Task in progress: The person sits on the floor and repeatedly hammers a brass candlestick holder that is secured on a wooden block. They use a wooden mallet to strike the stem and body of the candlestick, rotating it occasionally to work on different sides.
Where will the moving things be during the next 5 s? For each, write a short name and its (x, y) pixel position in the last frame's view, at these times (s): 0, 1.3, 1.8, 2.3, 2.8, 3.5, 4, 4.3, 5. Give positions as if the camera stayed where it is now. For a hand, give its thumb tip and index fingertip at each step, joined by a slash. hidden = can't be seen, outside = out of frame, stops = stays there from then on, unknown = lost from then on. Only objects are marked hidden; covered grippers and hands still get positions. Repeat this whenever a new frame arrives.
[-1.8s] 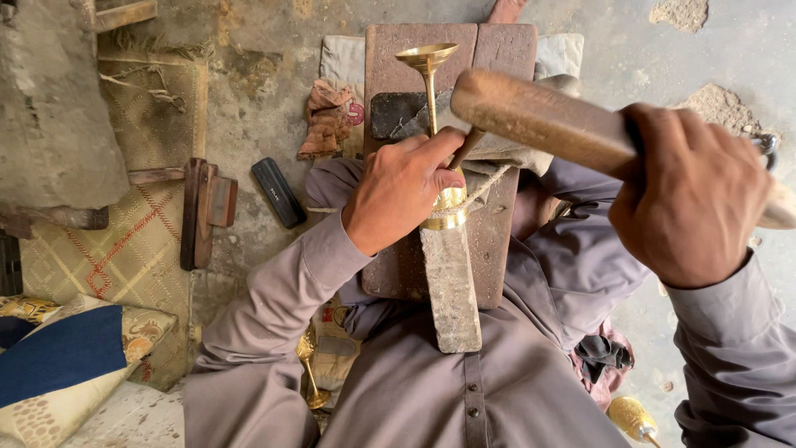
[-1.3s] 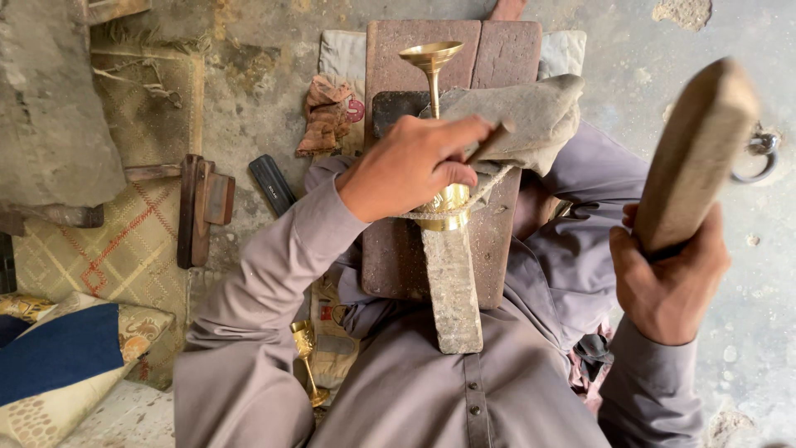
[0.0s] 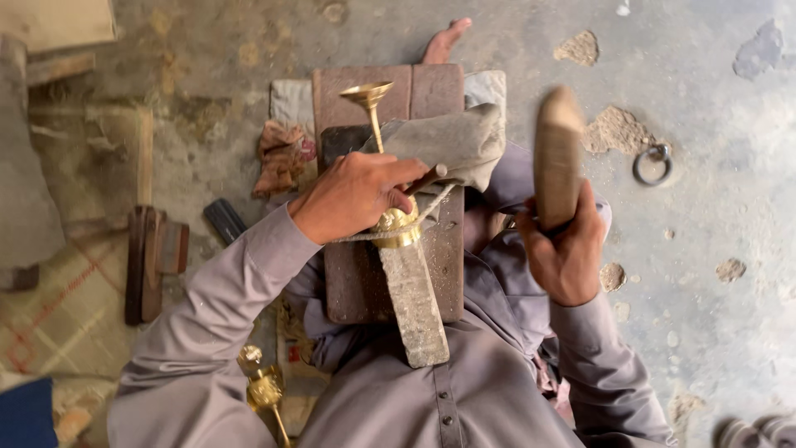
wooden mallet stick: (557, 168) (560, 125) (579, 123) (519, 120) (545, 138) (555, 147) (551, 144) (555, 128) (451, 100)
small metal chisel: (425, 180) (406, 136) (441, 143) (416, 138) (445, 150) (442, 156) (412, 134) (409, 138) (363, 167)
left hand: (402, 192)/(422, 174) (419, 167)/(400, 155) (432, 174)/(434, 141) (420, 170)/(407, 144) (432, 175)/(437, 153) (430, 166)/(432, 156) (414, 158)/(401, 139) (416, 171)/(402, 142) (384, 174)/(363, 169)
right hand: (531, 219)/(545, 194) (562, 161)/(577, 129) (555, 176)/(569, 140) (555, 137)/(543, 108) (548, 197)/(544, 166) (545, 206)/(548, 173) (567, 190)/(567, 162) (568, 178)/(574, 144) (496, 77)/(486, 65)

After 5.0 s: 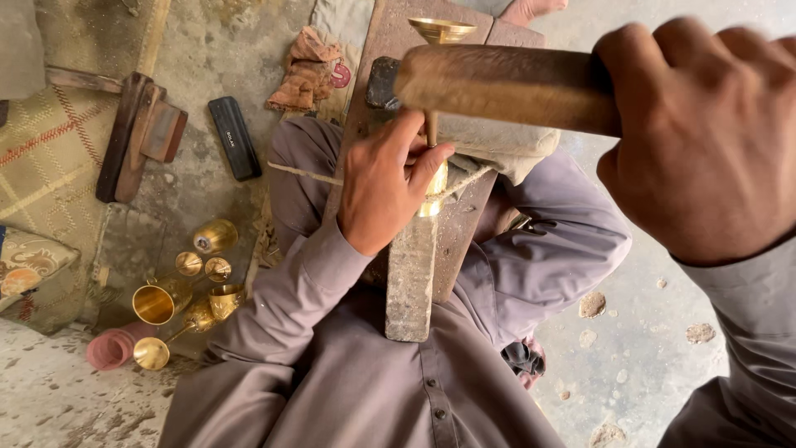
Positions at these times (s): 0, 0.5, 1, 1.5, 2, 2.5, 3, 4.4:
wooden mallet stick: (572, 92) (620, 55) (626, 124) (617, 180) (654, 116) (620, 143) (606, 111) (560, 127)
small metal chisel: (430, 129) (426, 125) (483, 123) (504, 120) (494, 122) (501, 132) (461, 122) (426, 155)
left hand: (452, 147)/(429, 132) (449, 144)/(424, 141) (476, 157)/(473, 120) (490, 148)/(493, 120) (482, 155)/(489, 112) (480, 158)/(497, 120) (464, 149)/(455, 125) (444, 163)/(424, 161)
right hand: (640, 86)/(639, 68) (643, 92)/(628, 53) (681, 145)/(679, 111) (622, 225)/(629, 201) (627, 199)/(649, 157) (635, 196)/(647, 160) (650, 120)/(646, 101) (630, 123)/(623, 116)

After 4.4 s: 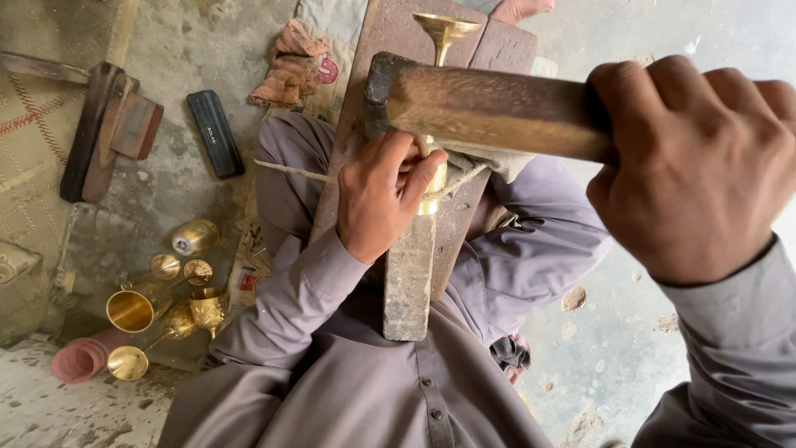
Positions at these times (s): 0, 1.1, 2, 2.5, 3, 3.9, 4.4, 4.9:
wooden mallet stick: (560, 118) (607, 157) (602, 89) (528, 112) (477, 144) (627, 111) (624, 186) (626, 203)
small metal chisel: (424, 147) (474, 130) (461, 123) (413, 151) (432, 148) (465, 143) (496, 157) (508, 153)
left hand: (443, 154)/(422, 153) (464, 147)/(460, 127) (466, 159)/(457, 121) (434, 161)/(415, 159) (419, 170)/(397, 165) (465, 166)/(458, 142) (482, 176)/(485, 147) (484, 177)/(516, 135)
right hand: (628, 114)/(622, 107) (644, 182)/(643, 154) (625, 137)/(636, 116) (590, 103)/(606, 98) (512, 116)/(560, 108) (665, 171)/(656, 151) (675, 211)/(672, 183) (583, 244)/(611, 221)

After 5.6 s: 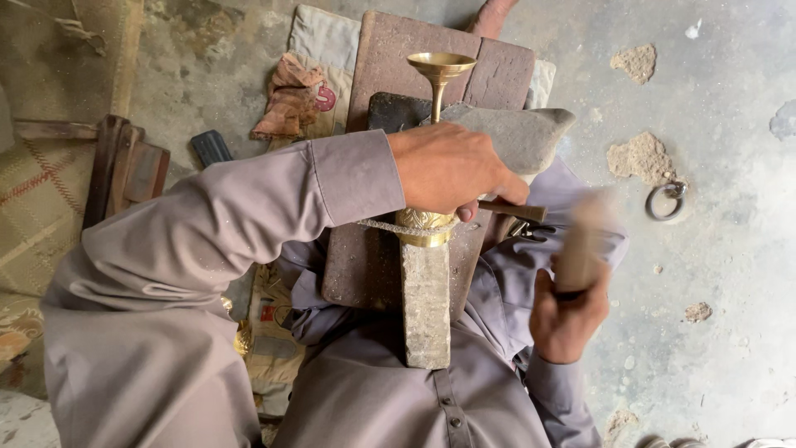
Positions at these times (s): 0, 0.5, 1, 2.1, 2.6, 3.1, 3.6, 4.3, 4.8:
wooden mallet stick: (581, 246) (585, 237) (645, 191) (554, 105) (544, 44) (610, 124) (656, 126) (617, 142) (614, 106)
small metal chisel: (510, 209) (509, 207) (506, 174) (429, 151) (412, 132) (465, 140) (481, 163) (473, 131) (474, 124)
left hand: (471, 195)/(520, 201) (481, 189)/(512, 196) (476, 177)/(506, 158) (449, 179)/(429, 146) (438, 164)/(411, 152) (460, 185)/(454, 145) (474, 191)/(469, 154) (489, 161)/(469, 127) (482, 154)/(464, 128)
right hand: (545, 270)/(584, 254) (556, 259)/(594, 241) (594, 236)/(625, 206) (618, 99)/(612, 71) (611, 72)/(593, 36) (656, 142)/(648, 108) (657, 173)/(661, 150) (636, 177)/(645, 143) (628, 133)/(632, 79)

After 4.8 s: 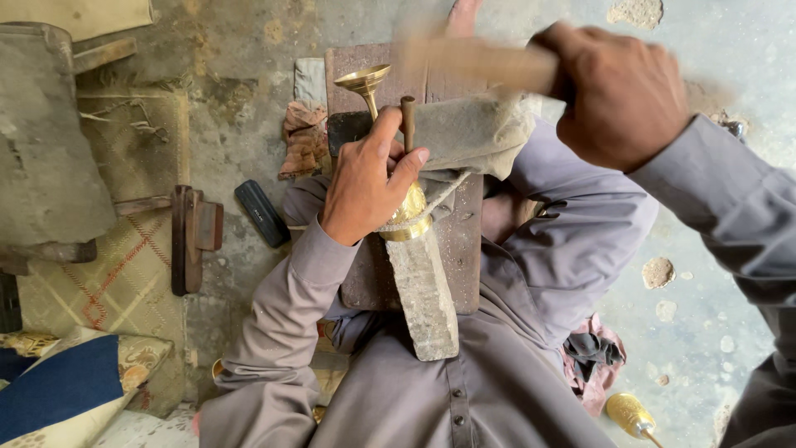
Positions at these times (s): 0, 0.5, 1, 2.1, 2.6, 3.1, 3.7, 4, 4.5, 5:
wooden mallet stick: (547, 72) (537, 52) (558, 96) (538, 66) (524, 101) (530, 123) (468, 100) (489, 113) (450, 94) (454, 106)
small metal chisel: (408, 127) (413, 127) (417, 130) (416, 140) (417, 138) (405, 144) (395, 165) (395, 167) (399, 169) (402, 169)
left hand: (424, 151)/(401, 133) (430, 151)/(409, 125) (429, 152)/(417, 123) (428, 169)/(420, 142) (429, 168)/(424, 137) (426, 161)/(420, 143) (416, 183)/(401, 166) (414, 185)/(403, 167) stops
right hand: (574, 94)/(552, 41) (580, 99)/(549, 56) (587, 97)/(568, 73) (540, 133)/(545, 91) (552, 134)/(553, 97) (582, 134)/(582, 107) (526, 131)/(502, 83) (512, 129)/(488, 94) (501, 118)/(489, 89) (510, 125)/(503, 99)

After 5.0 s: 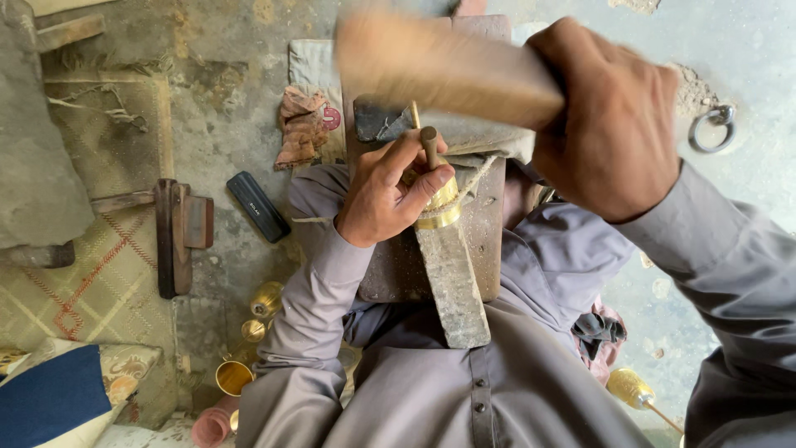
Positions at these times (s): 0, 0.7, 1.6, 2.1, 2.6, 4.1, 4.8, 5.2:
wooden mallet stick: (491, 81) (547, 114) (548, 124) (590, 194) (663, 162) (682, 71) (605, 113) (623, 103)
small metal chisel: (430, 151) (430, 164) (432, 168) (366, 151) (412, 139) (459, 142) stops
left hand: (448, 172)/(435, 153) (451, 177)/(442, 158) (451, 180)/(443, 165) (400, 162)/(387, 142) (430, 174)/(421, 137) (460, 175)/(462, 135) stops
right hand: (549, 99)/(547, 71) (548, 119)/(530, 79) (575, 121)/(581, 99) (610, 193)/(638, 161) (611, 211)/(635, 201) (626, 143)/(678, 87) (651, 144)/(665, 83) (655, 142)/(659, 105)

